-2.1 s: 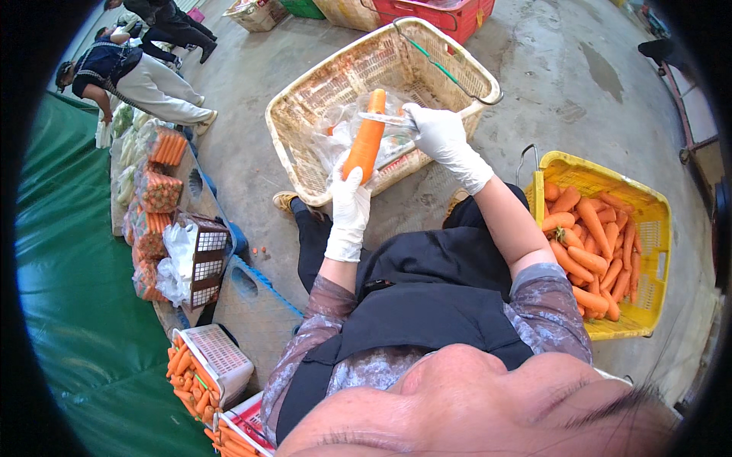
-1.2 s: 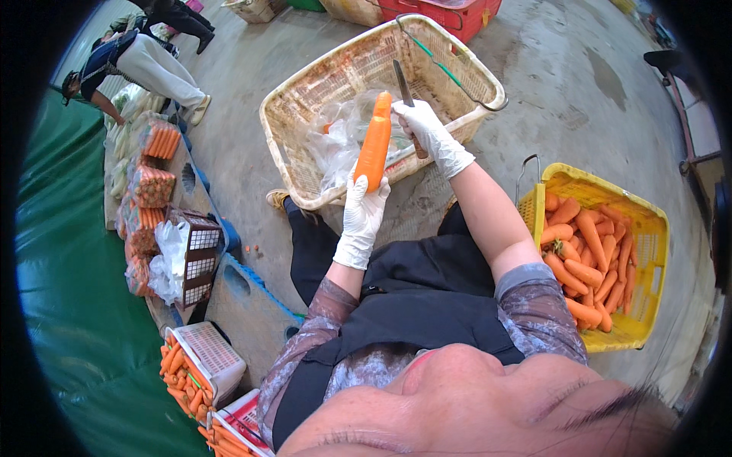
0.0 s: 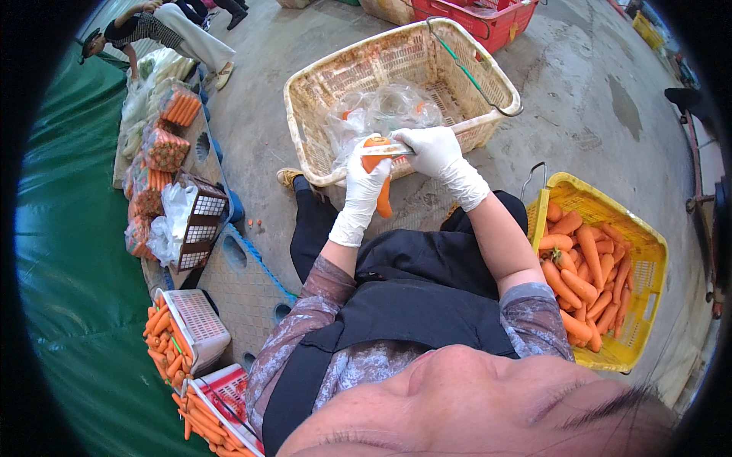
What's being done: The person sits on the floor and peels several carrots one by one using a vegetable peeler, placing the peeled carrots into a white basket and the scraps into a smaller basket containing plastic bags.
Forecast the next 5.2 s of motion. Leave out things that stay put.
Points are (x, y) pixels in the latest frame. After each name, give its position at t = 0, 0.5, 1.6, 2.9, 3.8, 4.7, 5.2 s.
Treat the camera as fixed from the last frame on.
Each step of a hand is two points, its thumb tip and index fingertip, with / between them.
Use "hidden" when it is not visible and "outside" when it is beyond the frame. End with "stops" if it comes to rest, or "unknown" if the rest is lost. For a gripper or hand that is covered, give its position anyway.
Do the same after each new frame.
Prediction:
knife with wooden handle: (397, 150) (423, 142) (536, 425) hidden (627, 293) (661, 317) hidden
carrot with knobbly tip: (379, 171) (383, 161) (507, 400) hidden hidden hidden hidden
large tapered carrot: hidden hidden (598, 268) (585, 183) (591, 253) stops
long slender carrot: hidden hidden (622, 281) (622, 281) (622, 281) (652, 272) (630, 271)
left hand: (393, 158)/(382, 141) (400, 164)/(392, 150) (433, 141)/(446, 150) (401, 163)/(417, 171) (288, 176)/(292, 186) (290, 180)/(293, 189) (301, 194)/(305, 201)
right hand: (404, 149)/(396, 139) (429, 136)/(429, 134) (535, 412)/(531, 415) (616, 207)/(604, 200) (622, 302)/(624, 302) (659, 289)/(661, 297) (616, 227)/(619, 234)

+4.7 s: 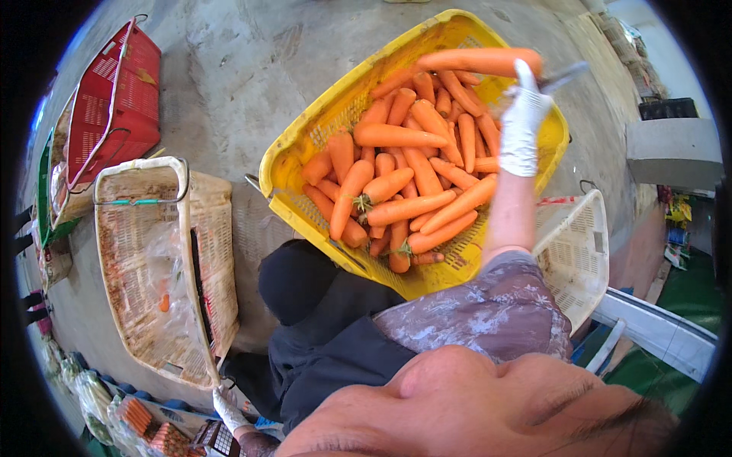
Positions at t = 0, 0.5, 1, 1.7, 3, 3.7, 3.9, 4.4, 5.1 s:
knife with wooden handle: (549, 83) hidden hidden (171, 215) (173, 271) (176, 349) (180, 353) (162, 288) (165, 331)
long slender carrot: (480, 62) (456, 93) (456, 93) hidden hidden hidden hidden hidden hidden
thick carrot: (436, 128) (436, 128) (436, 128) (204, 241) (191, 369) (193, 365) (198, 356) (186, 359) (195, 368)
left hand: (212, 386)/(221, 382) (225, 391)/(233, 383) (220, 378)/(228, 369) (152, 304)/(164, 266) (205, 393)/(185, 383) (186, 372)/(168, 368) (184, 358)/(170, 353) (191, 361)/(176, 361) (170, 405)/(165, 366)
right hand: (511, 64)/(523, 65) (379, 95)/(394, 90) (436, 120)/(448, 118) (185, 253)/(204, 228) (173, 272)/(176, 266) (171, 340)/(170, 339) (174, 341)/(174, 339) (170, 288)/(171, 282) (172, 339)/(169, 333)

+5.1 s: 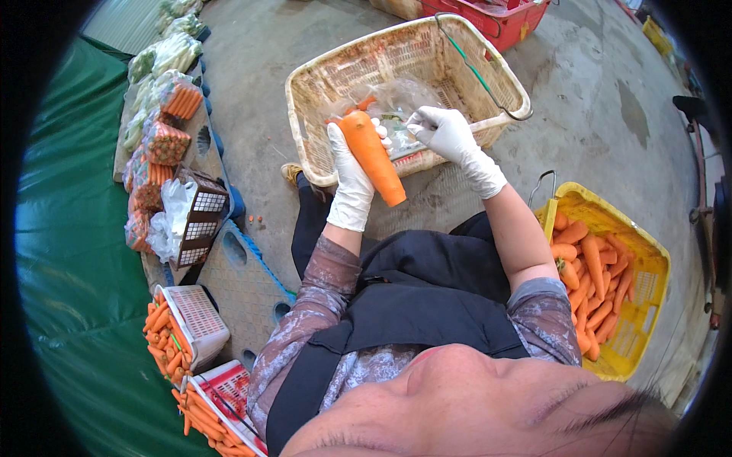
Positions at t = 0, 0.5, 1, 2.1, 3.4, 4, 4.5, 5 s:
knife with wooden handle: (419, 120) (398, 144) (447, 100) (427, 135) (442, 105) (437, 111) (486, 160) (578, 415)
thick carrot: (373, 157) (397, 169) (393, 169) (365, 154) (378, 151) (373, 155) (446, 151) (541, 424)
left hand: (332, 128)/(373, 120) (348, 126)/(395, 123) (424, 187)/(406, 144) (319, 143)/(349, 137) (399, 158)/(387, 139) (336, 131)/(367, 121) (356, 126)/(387, 125) (394, 130)/(413, 137)
right hand: (413, 129)/(415, 125) (413, 131)/(407, 120) (442, 103)/(445, 104) (413, 148)/(405, 166) (454, 114)/(456, 116) (419, 121)/(418, 128) (469, 181)/(461, 181) (562, 419)/(568, 416)

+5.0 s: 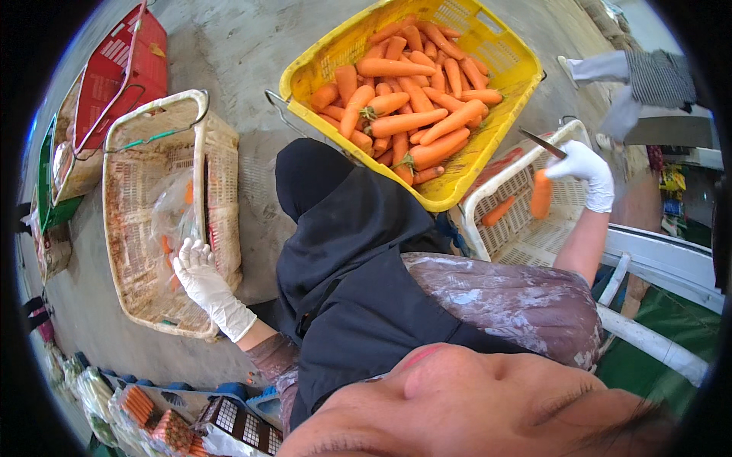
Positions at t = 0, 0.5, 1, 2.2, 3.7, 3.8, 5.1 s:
knife with wooden handle: (554, 150) (398, 126) (318, 161) (168, 178) (164, 237) (163, 243) (156, 246)
long carrot with green stem stub: (408, 121) (402, 124) (276, 115) (164, 277) (164, 274) (165, 274) (180, 276)
left hand: (174, 260)/(187, 240) (180, 252)/(196, 234) (208, 198)/(241, 164) (190, 287)/(163, 290) (193, 273)/(182, 280) (193, 275)/(182, 282) (199, 264)/(173, 273)
right hand: (548, 171)/(548, 160) (408, 131)/(399, 115) (300, 130)/(273, 134) (173, 180)/(174, 177) (169, 241)/(159, 227) (170, 238)/(163, 228) (170, 286)/(155, 274)

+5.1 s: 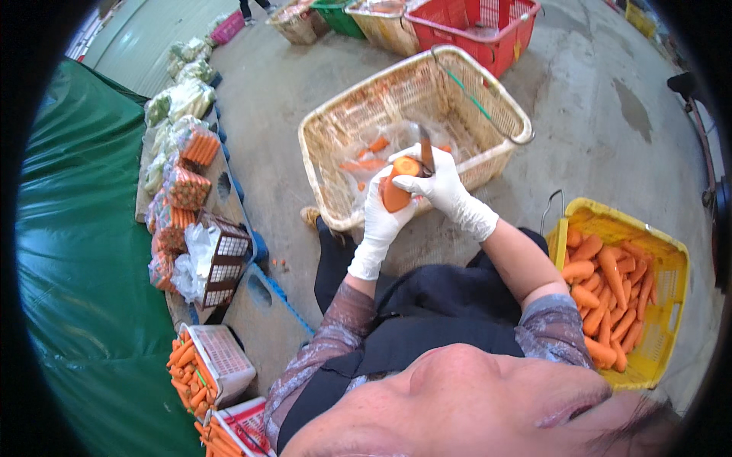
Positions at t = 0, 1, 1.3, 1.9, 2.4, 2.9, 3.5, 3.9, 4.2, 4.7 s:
knife with wooden handle: (427, 157) (405, 177) (404, 183) (447, 142) (488, 206) (579, 285) (599, 267) (606, 261) (640, 265) (525, 161)
large tapered carrot: (611, 274) (611, 274) (611, 274) (611, 274) (611, 274) (611, 274) (611, 274) (609, 267) (624, 258) (498, 162)
long carrot with green stem stub: (398, 185) (384, 190) (393, 181) (381, 186) (450, 195) (531, 285) hidden hidden hidden hidden
left hand: (413, 199)/(394, 176) (402, 185)/(388, 169) (413, 187)/(400, 172) (343, 163)/(382, 159) (420, 159)/(441, 156) (442, 174)/(455, 180) (474, 188)/(479, 193) (455, 191)/(459, 198) (464, 194)/(468, 200) (435, 150)/(455, 158)
right hand: (398, 182)/(397, 162) (418, 178)/(424, 174) (415, 180)/(416, 177) (432, 153)/(435, 160) (474, 204)/(454, 213) (558, 309)/(548, 291) (609, 324)/(618, 318) (608, 272)/(612, 263) (625, 265)/(632, 256) (518, 152)/(492, 150)

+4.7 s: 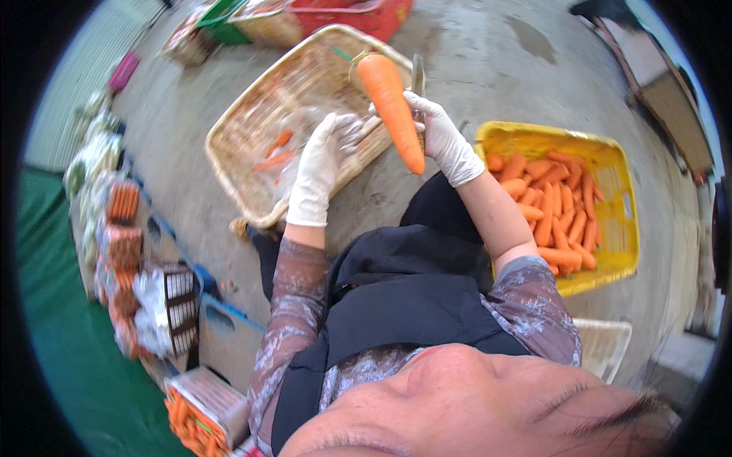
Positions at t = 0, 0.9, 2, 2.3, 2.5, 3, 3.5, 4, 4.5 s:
knife with wooden handle: (419, 101) (315, 150) (362, 99) (377, 104) (358, 130) (350, 124) (339, 148) (326, 166) (335, 168)
large tapered carrot: (392, 110) (305, 174) (313, 143) (324, 106) (304, 130) (297, 169) (296, 181) (293, 179) (296, 184)
left hand: (328, 118)/(351, 120) (320, 177)/(308, 161) (272, 149)/(263, 154) (288, 144)/(282, 125) (306, 132)/(284, 113) (274, 146)/(290, 143) (250, 167)/(284, 140) (253, 164)/(276, 147) (257, 159)/(262, 156)
right hand: (408, 94)/(384, 101) (324, 143)/(327, 139) (339, 120)/(331, 104) (371, 90)/(356, 97) (349, 116)/(339, 127) (332, 127)/(333, 138) (324, 148)/(322, 167) (319, 186)/(320, 185) (321, 192)/(319, 185)

